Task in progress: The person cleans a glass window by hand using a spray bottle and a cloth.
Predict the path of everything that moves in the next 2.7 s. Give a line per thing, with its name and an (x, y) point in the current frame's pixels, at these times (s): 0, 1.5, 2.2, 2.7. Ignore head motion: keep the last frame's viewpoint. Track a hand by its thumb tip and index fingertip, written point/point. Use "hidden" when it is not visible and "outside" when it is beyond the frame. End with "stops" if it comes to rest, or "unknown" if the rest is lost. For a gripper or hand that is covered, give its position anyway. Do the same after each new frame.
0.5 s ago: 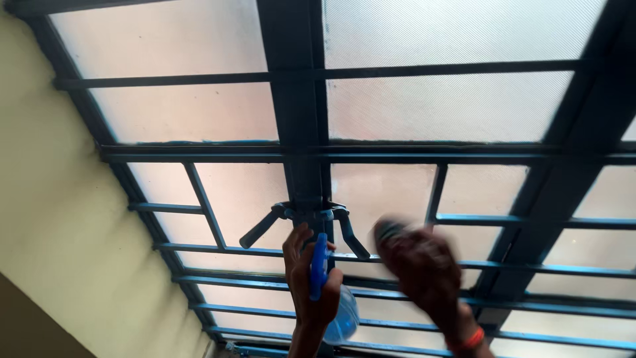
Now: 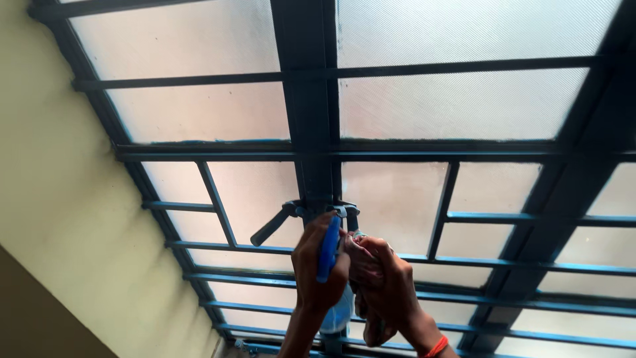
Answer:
blue spray bottle: (334, 288) (331, 278) (438, 186) (440, 200)
crumpled patterned cloth: (366, 273) (627, 129) outside outside
dark window latch handle: (353, 225) (381, 241) stops
left hand: (339, 249)/(336, 222) (343, 239)/(345, 210) (454, 127)/(457, 114) (443, 139)/(443, 128)
right hand: (351, 271)/(361, 239) (602, 138)/outside outside outside

